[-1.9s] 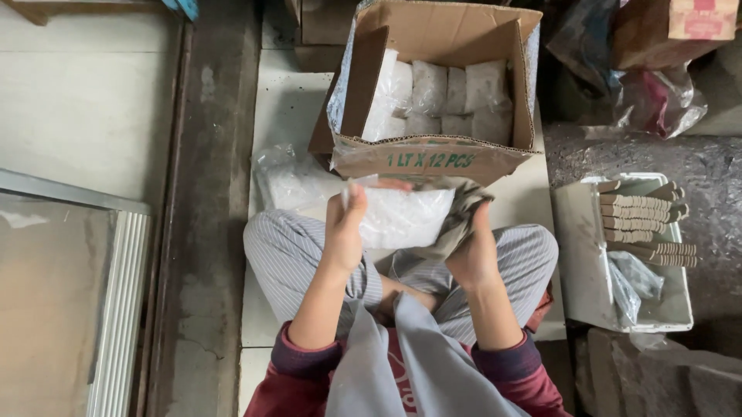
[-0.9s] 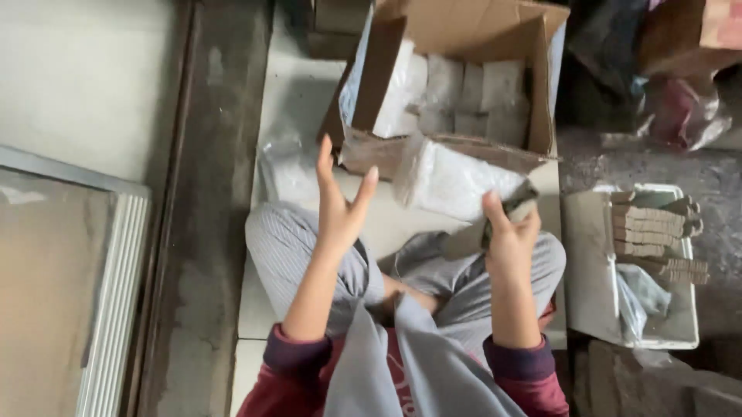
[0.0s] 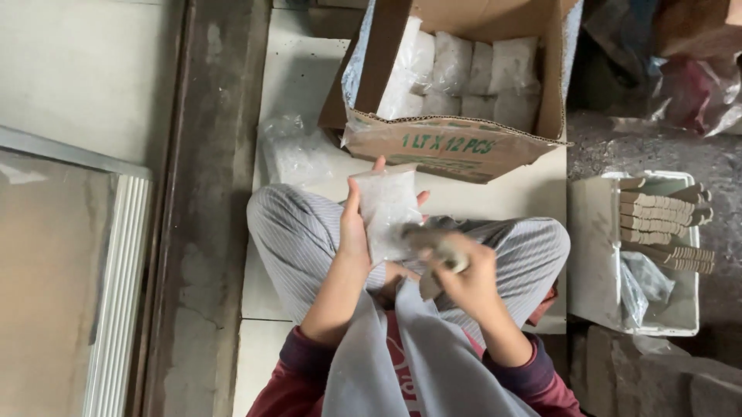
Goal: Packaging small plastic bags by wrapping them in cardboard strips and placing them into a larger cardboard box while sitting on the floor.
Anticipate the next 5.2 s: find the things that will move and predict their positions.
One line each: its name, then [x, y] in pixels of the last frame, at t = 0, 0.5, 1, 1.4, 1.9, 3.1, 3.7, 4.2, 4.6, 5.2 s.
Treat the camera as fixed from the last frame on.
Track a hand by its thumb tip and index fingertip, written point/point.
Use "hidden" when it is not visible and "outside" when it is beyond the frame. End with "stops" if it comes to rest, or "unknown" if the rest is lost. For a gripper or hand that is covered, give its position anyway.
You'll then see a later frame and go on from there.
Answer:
clear plastic bag of white granules: [388, 212] [415, 254] [422, 248] [407, 227] [407, 198] [413, 211] [421, 168] [417, 187] [410, 222] [422, 228]
olive-gray cloth: [436, 251] [410, 208] [448, 188] [446, 206] [455, 207] [435, 231] [496, 195] [438, 164] [441, 183] [447, 196]
left hand: [351, 177]/[379, 158] [394, 197]/[423, 193] [409, 234]/[425, 246] [390, 205]/[415, 193] [403, 201]/[402, 200] [403, 207]/[402, 207] [414, 174]/[415, 172] [432, 184]/[430, 189] [413, 192]/[416, 192] [431, 179]/[433, 180]
right hand: [410, 255]/[423, 244] [399, 213]/[388, 179] [432, 178]/[429, 184] [434, 192]/[441, 167] [446, 196]/[451, 191] [418, 214]/[414, 221] [539, 173]/[523, 172] [440, 202]/[434, 169] [435, 218]/[438, 220] [420, 212]/[441, 187]

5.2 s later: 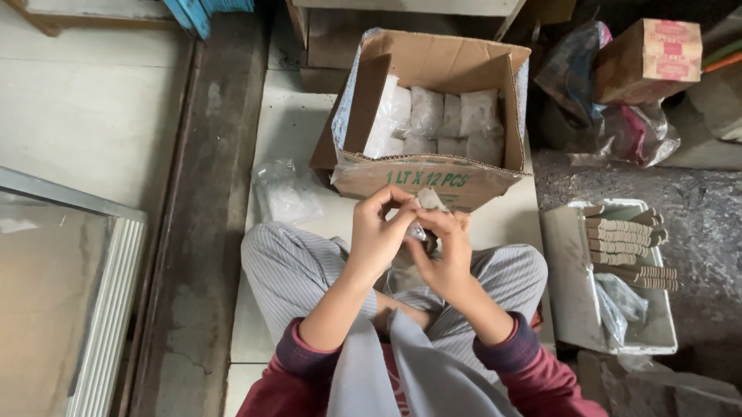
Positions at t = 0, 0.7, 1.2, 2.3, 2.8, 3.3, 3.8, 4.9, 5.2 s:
clear plastic bag of white granules: [408, 249] [402, 255] [399, 250] [396, 266] [387, 273] [378, 275] [379, 268] [379, 264] [376, 270]
olive-gray cloth: [429, 220] [431, 217] [437, 225] [457, 248] [445, 265] [441, 267] [437, 268] [434, 260] [432, 269]
left hand: [414, 205]/[416, 206] [410, 208]/[407, 225] [403, 203]/[393, 238] [416, 201]/[395, 249] [404, 215]/[389, 256] [400, 210]/[378, 252] [415, 196]/[386, 241] [406, 195]/[407, 242] [406, 203]/[378, 245]
right hand: [406, 237]/[423, 212] [417, 232]/[428, 196] [424, 219]/[440, 202] [441, 255]/[443, 221] [436, 291]/[423, 233] [436, 271]/[414, 220] [437, 273]/[417, 218] [416, 281]/[420, 244] [423, 275]/[413, 247]

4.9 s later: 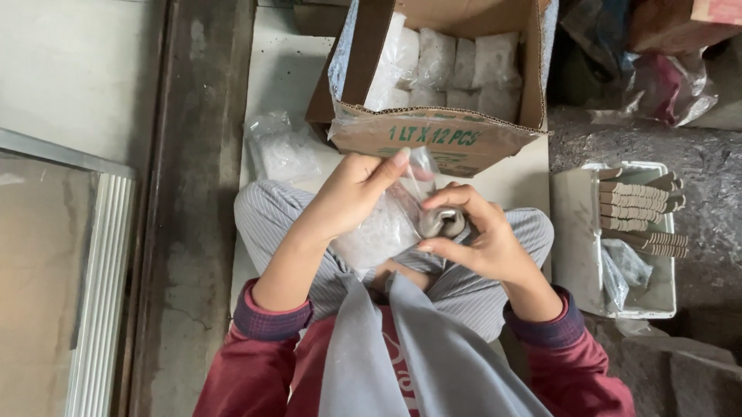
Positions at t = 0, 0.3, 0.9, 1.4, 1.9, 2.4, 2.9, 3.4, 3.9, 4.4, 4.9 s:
clear plastic bag of white granules: [383, 227] [379, 234] [375, 242] [392, 230] [400, 239] [394, 236] [402, 225] [391, 238] [390, 238] [390, 237] [386, 233]
olive-gray cloth: [444, 224] [440, 233] [442, 236] [429, 224] [424, 214] [505, 176] [484, 203] [450, 218] [448, 234] [442, 238] [436, 234]
left hand: [416, 149]/[415, 204] [416, 159]/[382, 205] [404, 179]/[391, 218] [418, 187]/[417, 187] [431, 219]/[404, 207] [405, 193]/[398, 219] [404, 171]/[383, 212] [422, 164]/[397, 213] [414, 166]/[426, 191] [415, 165]/[428, 187] [410, 155]/[425, 177]
right hand: [422, 245]/[429, 205] [431, 239]/[421, 208] [447, 225]/[427, 201] [450, 217]/[441, 157] [438, 214]/[433, 157] [558, 137]/[546, 107] [485, 212]/[490, 160] [436, 269]/[428, 177] [432, 248]/[426, 184] [427, 237]/[420, 178] [409, 249]/[424, 183]

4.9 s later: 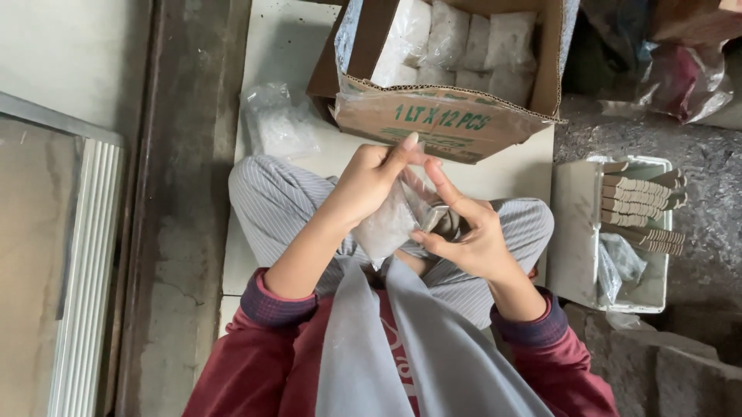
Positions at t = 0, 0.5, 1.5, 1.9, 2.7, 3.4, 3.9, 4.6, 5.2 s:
clear plastic bag of white granules: [390, 220] [392, 227] [385, 225] [396, 213] [402, 164] [418, 129] [388, 131] [369, 144] [366, 148]
olive-gray cloth: [442, 222] [440, 227] [435, 232] [458, 212] [448, 131] [460, 165] [419, 158] [399, 158] [385, 181]
left hand: [421, 138]/[433, 162] [427, 147]/[443, 176] [419, 148]/[408, 182] [407, 156]/[396, 167] [352, 131]/[405, 123] [365, 112]/[334, 85] [361, 133]/[392, 81] [357, 125]/[367, 143] [321, 203]/[360, 108]
right hand: [412, 237]/[432, 168] [410, 244]/[415, 208] [434, 220]/[409, 190] [471, 183]/[449, 183] [438, 177]/[438, 138] [456, 176]/[455, 182] [402, 191]/[420, 144] [404, 175]/[405, 134] [381, 224]/[376, 175]

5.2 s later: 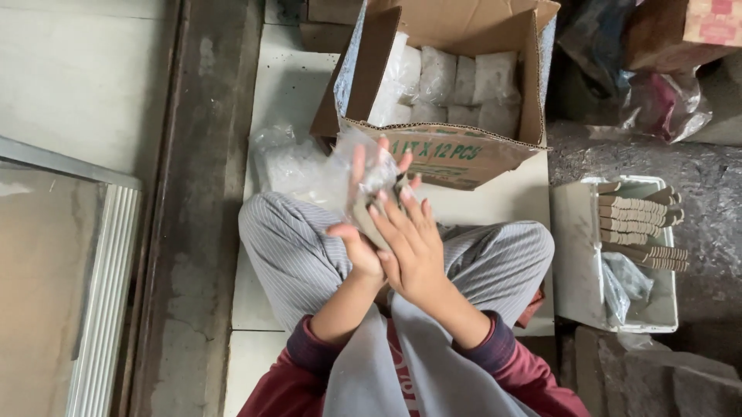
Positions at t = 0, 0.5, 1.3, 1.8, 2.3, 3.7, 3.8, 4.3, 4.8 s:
clear plastic bag of white granules: [362, 185] [361, 190] [393, 204] [413, 190] [404, 217] [387, 179] [383, 211] [380, 197] [387, 167]
olive-gray cloth: [380, 214] [394, 219] [441, 206] [463, 215] [470, 181] [373, 206] [380, 181] [415, 215] [439, 210]
left hand: [322, 237]/[356, 149] [311, 201]/[376, 139] [330, 192]/[404, 152] [399, 199]/[347, 158] [369, 202]/[399, 173] [370, 207]/[385, 176] [365, 205]/[389, 168] [345, 192]/[369, 146] [410, 204]/[353, 153]
right hand: [379, 255]/[372, 209] [393, 247]/[370, 213] [458, 223]/[432, 225] [464, 251]/[465, 220] [468, 227]/[451, 165] [382, 236]/[361, 194] [405, 206]/[386, 161] [441, 216]/[415, 226] [427, 245]/[444, 223]

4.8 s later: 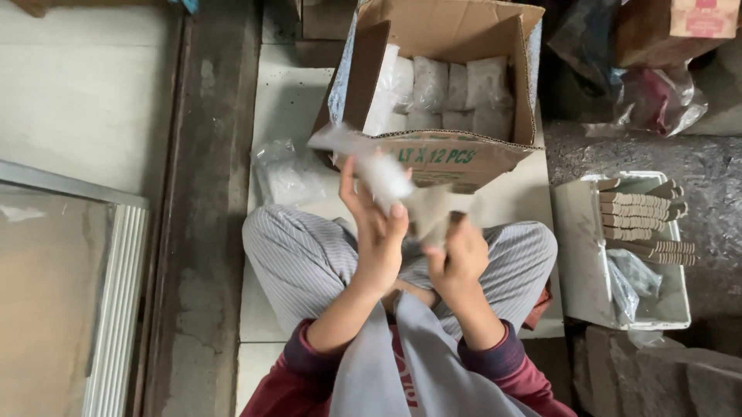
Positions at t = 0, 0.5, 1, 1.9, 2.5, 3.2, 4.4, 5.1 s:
clear plastic bag of white granules: [378, 171] [390, 203] [365, 176] [392, 191] [375, 196] [382, 221] [288, 172] [261, 150]
olive-gray cloth: [434, 212] [471, 186] [365, 230] [433, 216] [434, 253] [408, 239] [319, 183] [352, 217]
left hand: [402, 206]/[346, 161] [378, 208]/[393, 183] [360, 211]/[386, 180] [362, 184]/[351, 179] [339, 185]/[366, 145] [359, 212]/[380, 182] [286, 176]/[266, 170] [292, 149]/[275, 126]
right hand: [424, 246]/[440, 225] [476, 200]/[524, 174] [382, 259]/[365, 223] [438, 226]/[432, 212] [490, 260]/[458, 245] [414, 187]/[402, 151] [313, 176]/[321, 178] [367, 216]/[368, 204]

